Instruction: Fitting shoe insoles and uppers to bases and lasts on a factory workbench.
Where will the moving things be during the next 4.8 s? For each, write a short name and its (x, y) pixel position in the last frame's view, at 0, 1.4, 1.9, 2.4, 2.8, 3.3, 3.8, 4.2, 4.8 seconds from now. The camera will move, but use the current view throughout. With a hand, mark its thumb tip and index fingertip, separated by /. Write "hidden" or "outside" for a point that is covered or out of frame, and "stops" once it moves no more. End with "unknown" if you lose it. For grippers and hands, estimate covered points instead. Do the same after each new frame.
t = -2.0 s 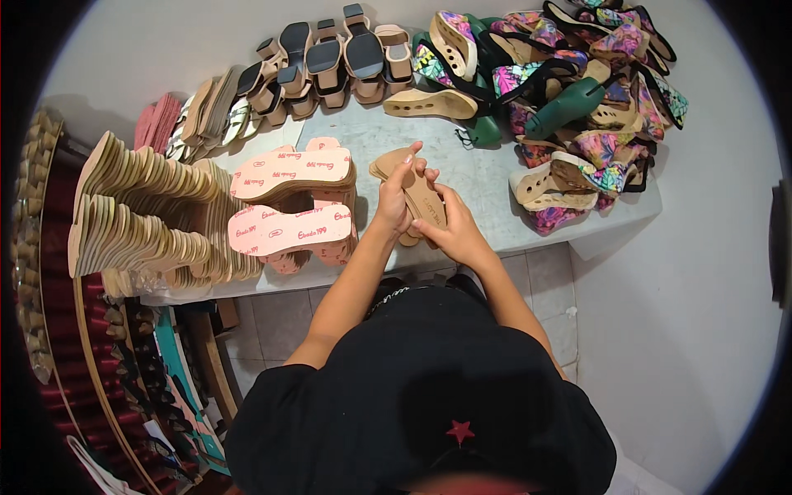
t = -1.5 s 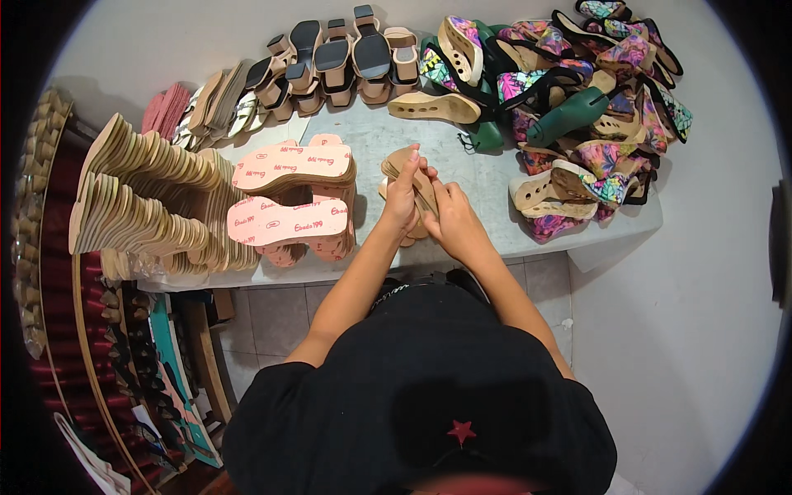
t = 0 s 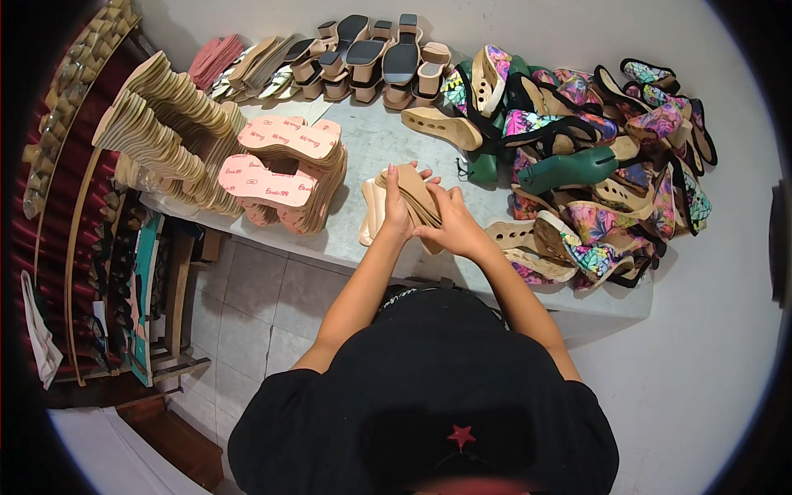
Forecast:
stack of tan insoles: (418, 202) (378, 185) (395, 172) (410, 188) (410, 193) (402, 217) (398, 198) (398, 196) (376, 190)
left hand: (386, 165)/(417, 164) (337, 156)/(394, 156) (390, 183)/(407, 148) (406, 188)/(421, 150) (406, 193)/(418, 158) (406, 212)/(416, 187) (379, 171)/(396, 157) (375, 169)/(385, 156) (336, 165)/(378, 159)
right hand: (417, 232)/(430, 184) (384, 214)/(395, 179) (395, 204)/(411, 170) (425, 190)/(428, 170) (445, 178)/(434, 171) (491, 153)/(485, 150) (417, 214)/(433, 198) (408, 217)/(428, 200) (385, 214)/(402, 179)

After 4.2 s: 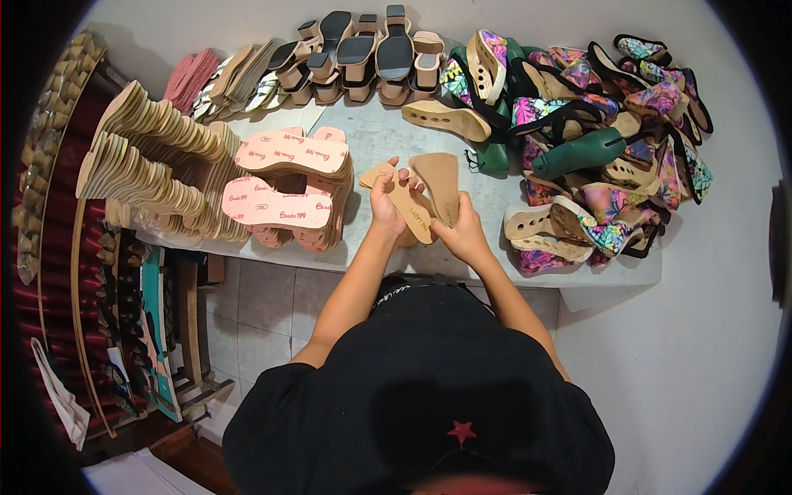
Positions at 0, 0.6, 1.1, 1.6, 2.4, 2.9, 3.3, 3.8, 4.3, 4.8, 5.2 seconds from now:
stack of tan insoles: (418, 200) (398, 197) (395, 197) (439, 230) (462, 215) hidden hidden hidden (464, 229) stops
stack of tan insoles: (405, 235) (405, 235) (405, 235) (405, 235) (413, 208) (406, 207) (402, 207) (409, 206) (426, 193) (426, 181) (436, 189)
left hand: (390, 174)/(397, 159) (348, 175)/(391, 163) (348, 171)/(397, 166) (446, 201)/(452, 191) (411, 218)/(403, 207) (411, 214)/(417, 201) (392, 182)/(424, 196) (396, 174)/(434, 193) (411, 168)/(445, 186) (394, 154)/(443, 164) (410, 160)/(464, 176)
right hand: (432, 221)/(447, 199) (409, 221)/(422, 182) (399, 225)/(409, 194) (432, 240)/(441, 227) (431, 215)/(441, 196) (420, 194)/(426, 172) (424, 189)/(431, 182) (435, 193)/(442, 193) (450, 190)/(453, 188) (460, 180)/(457, 170) (455, 158)/(458, 155)

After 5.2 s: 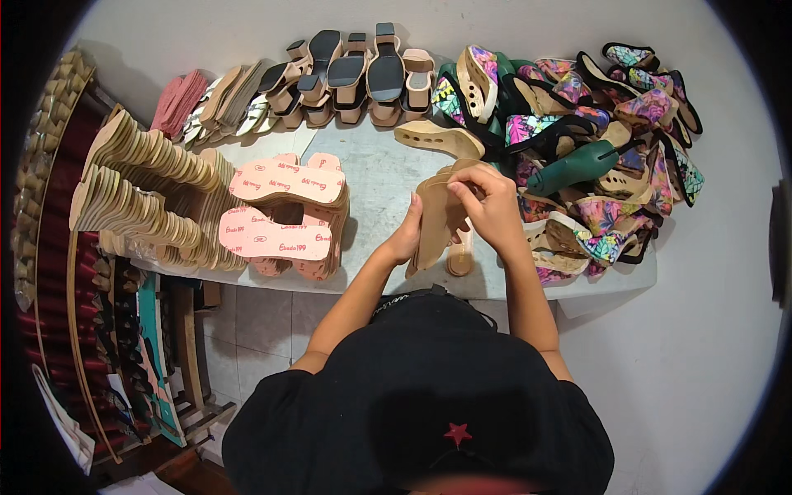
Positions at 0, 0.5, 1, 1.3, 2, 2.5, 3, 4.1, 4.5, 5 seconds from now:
stack of tan insoles: (437, 218) (444, 214) (455, 210) (467, 210) (470, 221) (466, 213) (439, 201) (475, 213) (468, 213) (423, 205)
left hand: (409, 189)/(462, 201) (419, 194)/(467, 203) (439, 216)/(469, 206) (456, 228)/(476, 204) (442, 195)/(480, 208) (444, 187)/(473, 205) (424, 188)/(443, 196) (458, 194)/(478, 198) (446, 191)/(474, 198) (381, 184)/(431, 187)
right hand: (454, 186)/(457, 182) (453, 186)/(460, 180) (461, 195)/(475, 181) (471, 198)/(488, 187) (480, 208)/(492, 206) (494, 221)/(497, 215) (535, 231)/(535, 222) (477, 194)/(484, 181) (475, 198)/(485, 184) (499, 226)/(494, 214)

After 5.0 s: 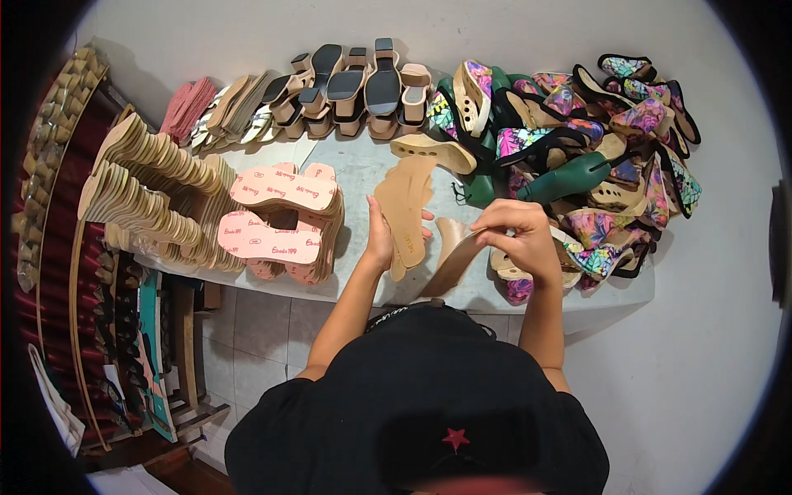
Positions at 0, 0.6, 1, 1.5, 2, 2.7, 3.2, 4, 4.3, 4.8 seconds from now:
stack of tan insoles: (405, 214) (429, 241) (435, 247) (425, 218) (433, 229) (451, 239) (441, 241) (444, 237) (444, 236) (437, 233)
left hand: (370, 194)/(419, 198) (406, 212)/(454, 226) (415, 216)/(457, 232) (419, 206)/(439, 211) (409, 208)/(441, 218) (439, 234)/(463, 232) (419, 210)/(456, 220) (425, 209)/(462, 223) (429, 212)/(461, 225) (418, 206)/(449, 218)
right hand: (478, 235)/(471, 223) (438, 219)/(435, 204) (442, 221)/(441, 210) (452, 242)/(455, 236) (463, 226)/(462, 210) (469, 211)/(476, 193) (476, 228)/(480, 221) (456, 228)/(460, 218) (454, 224)/(459, 212) (450, 231)/(458, 216)

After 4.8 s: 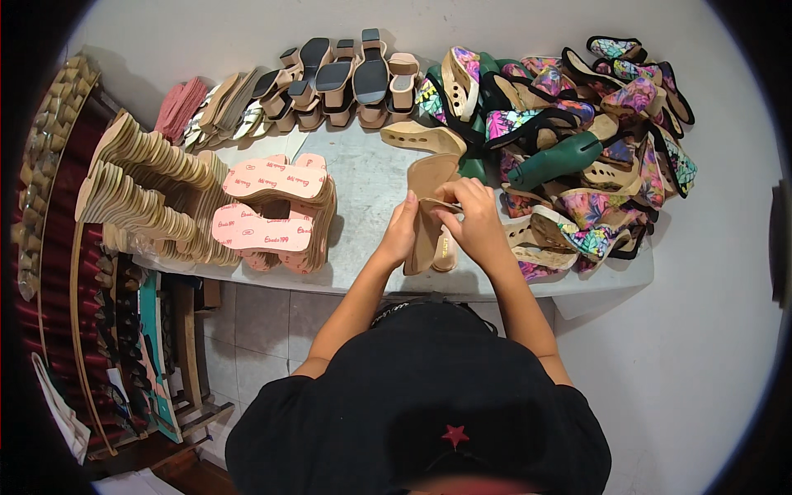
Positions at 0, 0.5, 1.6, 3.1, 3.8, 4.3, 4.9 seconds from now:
stack of tan insoles: (427, 214) (423, 218) (382, 204) (389, 213) (398, 212) (411, 208) (413, 198)
left hand: (407, 188)/(439, 200) (395, 193)/(433, 201) (380, 191)/(402, 189) (366, 193)/(406, 190) (375, 191)/(415, 194) (387, 194)/(418, 198) (395, 196)/(421, 192)
right hand: (439, 211)/(447, 196) (441, 212)/(437, 196) (424, 223)/(417, 208) (404, 205)/(392, 180) (407, 208)/(409, 188) (426, 191)/(421, 171) (424, 184)/(429, 165)

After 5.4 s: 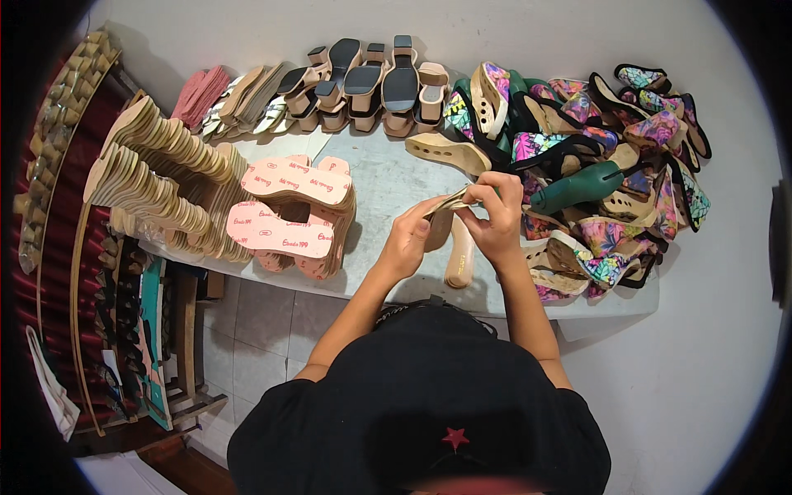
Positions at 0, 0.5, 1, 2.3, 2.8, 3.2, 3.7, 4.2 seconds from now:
stack of tan insoles: (441, 217) (445, 228) (442, 241) (400, 215) (379, 213) (442, 244) (449, 244) (452, 247)
left hand: (428, 218)/(447, 201) (433, 212)/(453, 210) (443, 228)/(453, 218) (370, 180)/(413, 183) (347, 184)/(388, 181) (423, 197)/(465, 205) (436, 208)/(470, 211) (440, 215)/(473, 218)
right hand: (459, 206)/(469, 197) (466, 219)/(469, 217) (457, 229)/(463, 227) (481, 257)/(474, 246) (523, 273)/(517, 262) (470, 247)/(461, 234) (468, 225)/(471, 212) (472, 224)/(475, 210)

